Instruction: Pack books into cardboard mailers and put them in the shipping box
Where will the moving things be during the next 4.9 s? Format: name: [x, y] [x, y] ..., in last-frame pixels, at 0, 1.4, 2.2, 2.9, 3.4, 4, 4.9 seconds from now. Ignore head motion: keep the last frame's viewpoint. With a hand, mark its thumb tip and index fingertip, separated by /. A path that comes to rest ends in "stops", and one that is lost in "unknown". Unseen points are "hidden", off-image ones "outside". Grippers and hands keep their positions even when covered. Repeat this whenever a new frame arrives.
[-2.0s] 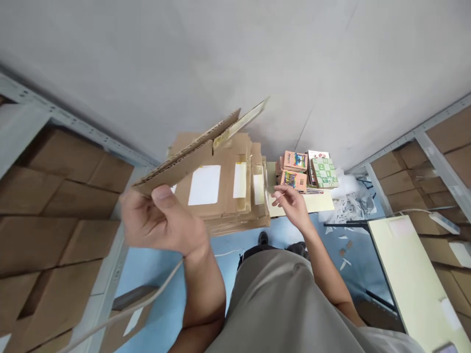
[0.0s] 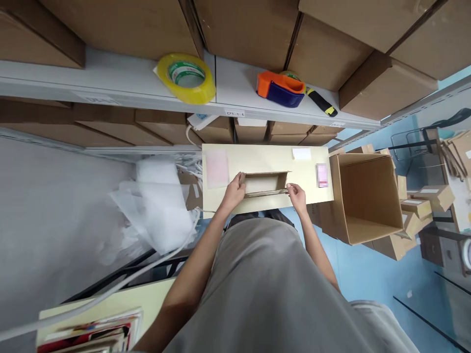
small brown cardboard mailer: [264, 183] [266, 179] [264, 175] [263, 175] [247, 175] stops
orange and blue tape dispenser: [281, 89] [281, 89] [281, 89] [281, 89] [273, 84] [265, 163] [267, 184]
left hand: [242, 184]/[245, 172] [249, 182]/[244, 174] [248, 173]/[243, 167] [245, 169]/[244, 161] [268, 107]/[275, 107] [265, 183]/[261, 180] [245, 191]/[249, 181]
right hand: [287, 184]/[287, 185] [282, 175]/[281, 173] [279, 172]/[283, 167] [278, 164]/[281, 157] [277, 93]/[284, 79] [263, 175]/[263, 169] [274, 197]/[275, 186]

